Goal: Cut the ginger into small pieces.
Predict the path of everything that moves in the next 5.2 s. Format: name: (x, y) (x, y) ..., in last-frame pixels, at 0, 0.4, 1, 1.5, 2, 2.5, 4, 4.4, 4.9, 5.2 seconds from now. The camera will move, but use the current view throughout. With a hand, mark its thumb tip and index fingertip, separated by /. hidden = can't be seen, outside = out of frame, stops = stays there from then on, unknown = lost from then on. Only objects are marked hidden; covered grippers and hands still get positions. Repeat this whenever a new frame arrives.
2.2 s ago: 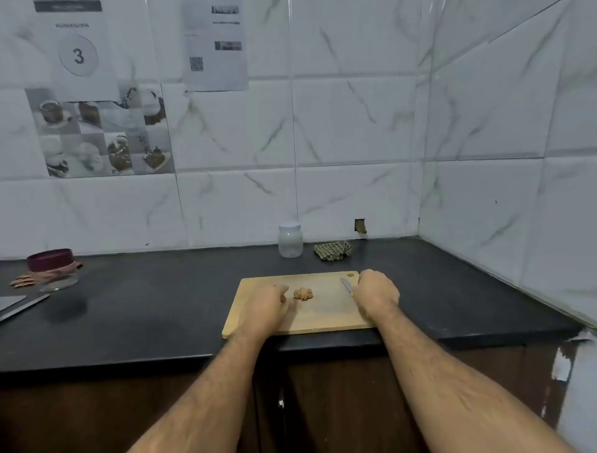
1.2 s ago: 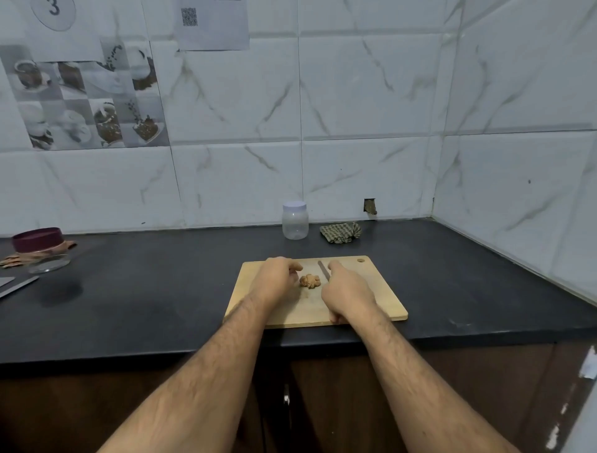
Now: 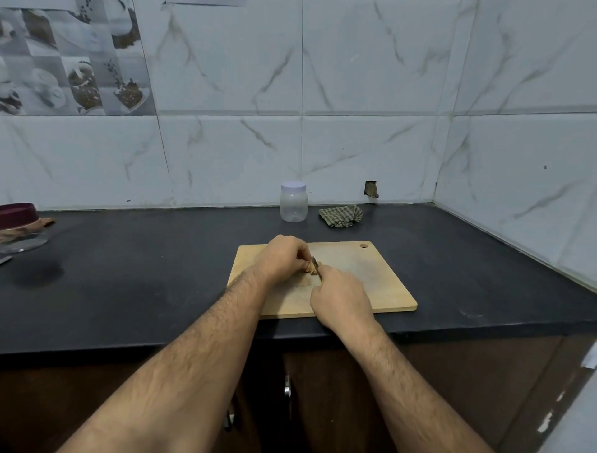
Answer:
yellow-handled knife: (317, 267) (314, 265) (312, 265) (311, 265) (311, 265) (311, 264) (330, 247) (329, 246) (323, 250) (324, 258)
knobby ginger root: (310, 267) (309, 268) (309, 266) (309, 267) (308, 268) (308, 269) (309, 269) (308, 268) (309, 267) (293, 267)
small ginger chunk: hidden hidden hidden (319, 268) (319, 268) (319, 268) (324, 260) (324, 256) (315, 260) (310, 263)
left hand: (304, 266)/(309, 264) (305, 264)/(316, 250) (308, 266)/(316, 263) (307, 265)/(317, 264) (308, 265)/(318, 263) (308, 266)/(318, 265) (311, 265)/(310, 259) (312, 264)/(310, 260) (308, 268)/(304, 265) (297, 267)/(291, 265)
right hand: (322, 282)/(317, 270) (322, 283)/(315, 270) (318, 284)/(313, 275) (319, 288)/(314, 281) (320, 292)/(313, 284) (320, 290)/(314, 283) (327, 261)/(334, 261) (328, 254)/(333, 254) (330, 263)/(327, 267) (335, 267)/(329, 267)

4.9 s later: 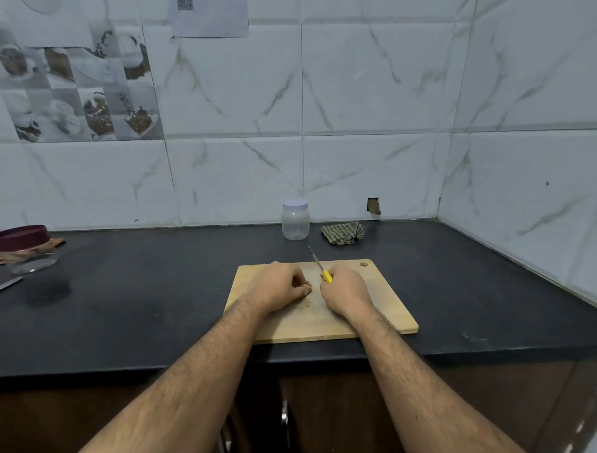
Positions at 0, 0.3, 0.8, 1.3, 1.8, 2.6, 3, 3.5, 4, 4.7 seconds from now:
yellow-handled knife: (322, 269) (322, 278) (328, 281) (328, 298) (324, 298) (332, 303) (329, 303) (327, 300) (324, 301) (332, 308)
knobby ginger root: (307, 287) (291, 287) (309, 283) (313, 293) stops
small ginger chunk: (314, 280) (309, 282) (329, 276) stops
left hand: (307, 288)/(303, 285) (296, 287)/(289, 285) (305, 282)/(312, 283) (312, 293)/(314, 290) (313, 296)/(315, 294) (313, 295)/(318, 289) (309, 294)/(307, 295) (314, 290)/(315, 292) (310, 290)/(313, 294) (304, 289)/(309, 291)
right hand: (328, 283)/(325, 287) (334, 287)/(328, 286) (345, 298)/(340, 297) (338, 312)/(336, 308) (336, 316)/(332, 316) (344, 326)/(340, 330) (339, 326)/(337, 333) (343, 324)/(341, 332) (339, 338)/(336, 345) (342, 329)/(342, 336)

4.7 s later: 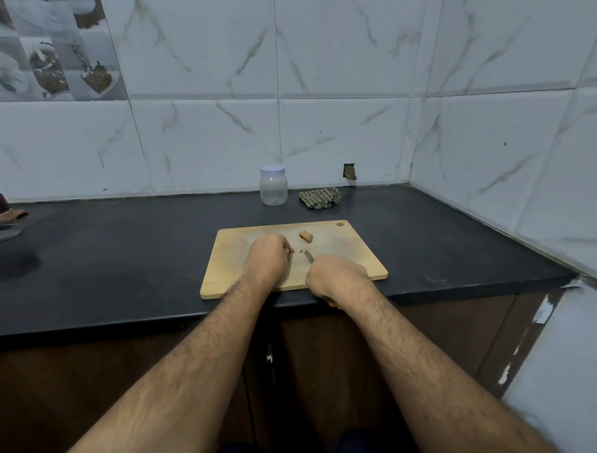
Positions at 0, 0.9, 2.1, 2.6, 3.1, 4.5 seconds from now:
yellow-handled knife: (311, 259) (310, 250) (345, 251) (312, 252) (310, 254) (303, 254)
right hand: (320, 277)/(320, 283) (323, 259)/(321, 277) (354, 259)/(351, 271) (321, 262)/(322, 275) (321, 263)/(321, 274) (314, 261)/(311, 263)

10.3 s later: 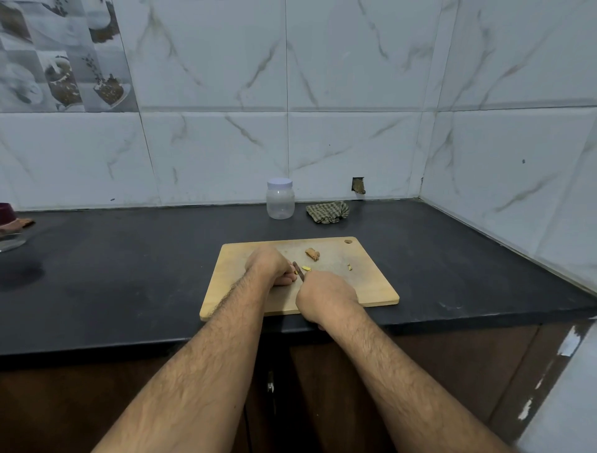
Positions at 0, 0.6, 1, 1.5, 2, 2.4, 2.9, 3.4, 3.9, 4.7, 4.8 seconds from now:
yellow-handled knife: (300, 273) (298, 272) (303, 280) (310, 276) (301, 274) (313, 274) (298, 277) (299, 276) (297, 275) stops
knobby ginger root: (294, 273) (292, 271) (292, 270) (291, 270) (277, 266) (276, 265) (282, 270) stops
thin yellow ginger slice: hidden hidden hidden (299, 270) (290, 271) (313, 269) (307, 268) stops
left hand: (292, 268)/(293, 272) (292, 268)/(294, 272) (293, 267)/(293, 272) (289, 266)/(293, 272) (268, 261)/(276, 259) (265, 262)/(270, 255) (282, 269)/(281, 267) (285, 274)/(286, 265) stops
right hand: (312, 289)/(306, 290) (311, 288)/(302, 291) (315, 300)/(310, 298) (324, 298)/(318, 296) (313, 289)/(310, 291) (322, 288)/(321, 291) (312, 290)/(313, 300) (310, 287)/(308, 290) (308, 285)/(307, 283) (305, 285)/(302, 284) (304, 284)/(301, 283)

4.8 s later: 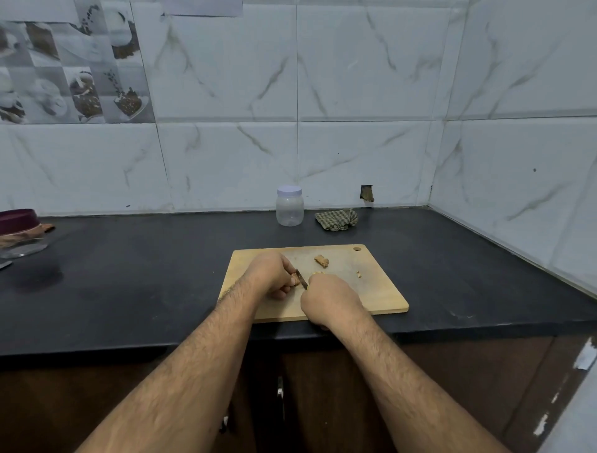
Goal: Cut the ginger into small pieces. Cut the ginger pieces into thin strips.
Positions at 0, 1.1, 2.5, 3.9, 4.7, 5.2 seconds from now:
yellow-handled knife: (303, 281) (321, 271) (341, 258) (304, 282) (299, 279) (308, 294)
left hand: (295, 281)/(297, 277) (287, 278)/(290, 270) (288, 273)/(287, 266) (294, 278)/(296, 275) (292, 279)/(296, 273) (292, 280)/(291, 271)
right hand: (314, 292)/(310, 290) (327, 286)/(328, 292) (345, 270)/(347, 273) (312, 289)/(312, 290) (307, 288)/(306, 291) (317, 311)/(318, 308)

